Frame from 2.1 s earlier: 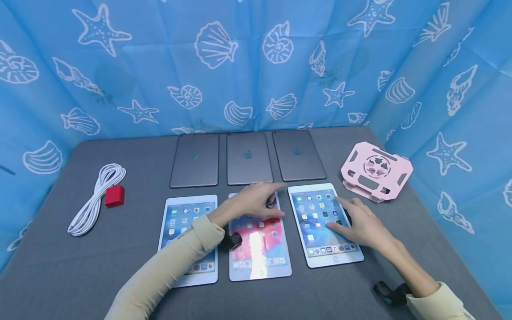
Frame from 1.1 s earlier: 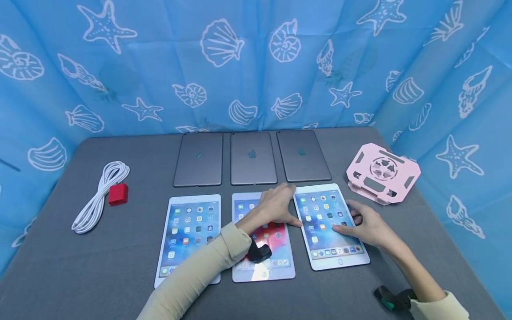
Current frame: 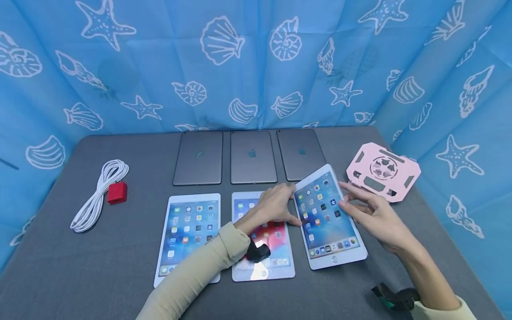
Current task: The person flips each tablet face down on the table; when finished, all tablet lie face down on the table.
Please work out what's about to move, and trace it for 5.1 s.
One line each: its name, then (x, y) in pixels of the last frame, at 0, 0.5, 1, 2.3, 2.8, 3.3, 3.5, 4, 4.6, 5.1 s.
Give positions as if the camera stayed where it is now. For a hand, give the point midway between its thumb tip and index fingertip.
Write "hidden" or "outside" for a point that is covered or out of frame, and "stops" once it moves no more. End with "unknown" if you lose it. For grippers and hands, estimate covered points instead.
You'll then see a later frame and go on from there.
white and gold tablet with blue wallpaper: (329, 218) (332, 218) (329, 218) (307, 218) (301, 221) (306, 225) (309, 225) (315, 222) (324, 222) (326, 224)
left hand: (304, 209) (314, 210) (318, 185) (301, 180) (292, 186) (287, 194) (289, 196) (293, 195) (302, 198) (303, 200)
right hand: (345, 192) (343, 193) (336, 192) (314, 207) (310, 207) (318, 204) (321, 204) (327, 200) (335, 202) (337, 203)

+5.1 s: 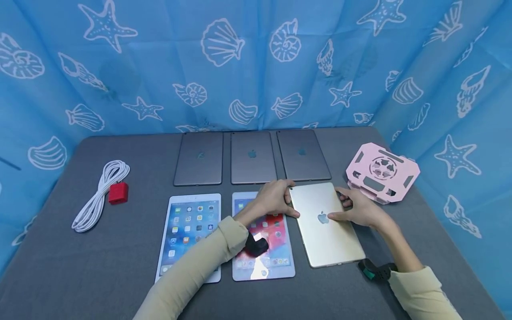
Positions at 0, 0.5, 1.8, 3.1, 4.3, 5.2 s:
white and gold tablet with red wallpaper: (262, 234) (262, 234) (262, 234) (262, 234) (258, 230) (265, 222)
left hand: (303, 200) (305, 199) (254, 200) (245, 205) (247, 203) (264, 201)
right hand: (336, 203) (339, 205) (303, 198) (283, 202) (282, 188) (276, 176)

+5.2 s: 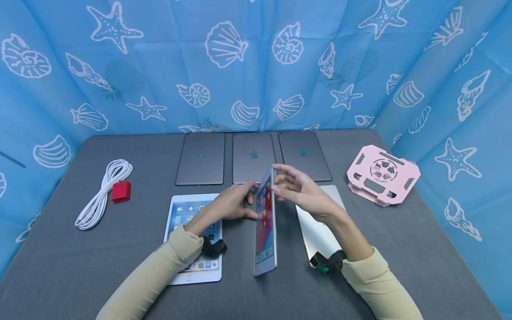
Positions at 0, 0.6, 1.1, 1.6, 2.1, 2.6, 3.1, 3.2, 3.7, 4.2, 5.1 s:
white and gold tablet with red wallpaper: (266, 221) (269, 221) (264, 220) (255, 222) (248, 224) (246, 225) (253, 228) (256, 228) (258, 230) stops
left hand: (265, 202) (272, 194) (271, 177) (261, 178) (249, 182) (241, 185) (239, 194) (239, 196) (242, 200) (244, 202) (246, 202)
right hand: (278, 176) (277, 177) (271, 185) (265, 197) (264, 200) (265, 201) (271, 202) (272, 202) (277, 203) stops

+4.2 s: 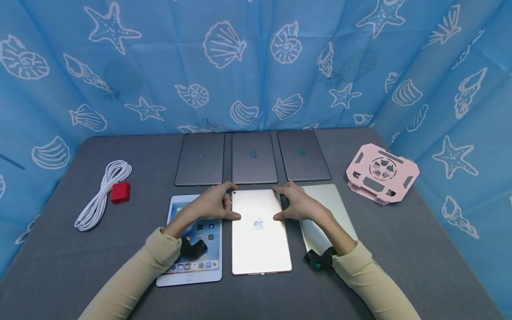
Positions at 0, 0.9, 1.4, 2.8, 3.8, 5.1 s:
left hand: (244, 202) (246, 202) (245, 200) (186, 207) (186, 207) (196, 205)
right hand: (278, 202) (278, 202) (269, 203) (224, 206) (225, 203) (220, 186)

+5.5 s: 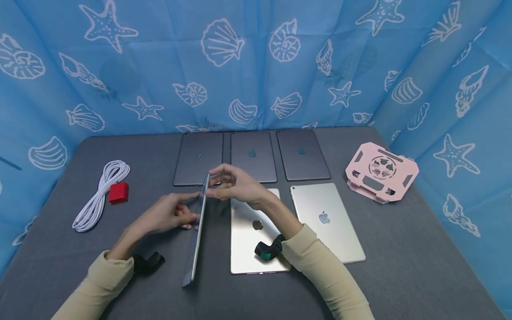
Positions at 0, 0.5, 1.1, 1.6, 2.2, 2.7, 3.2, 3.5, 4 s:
white and gold tablet with blue wallpaper: (196, 230) (196, 228) (193, 228) (183, 231) (167, 235) (166, 237) (186, 238) (188, 236) (187, 233)
left hand: (202, 205) (204, 191) (201, 187) (184, 188) (159, 195) (155, 201) (172, 209) (181, 208) (182, 207)
right hand: (215, 183) (211, 182) (202, 181) (194, 195) (192, 209) (196, 211) (213, 210) (216, 208) (215, 206)

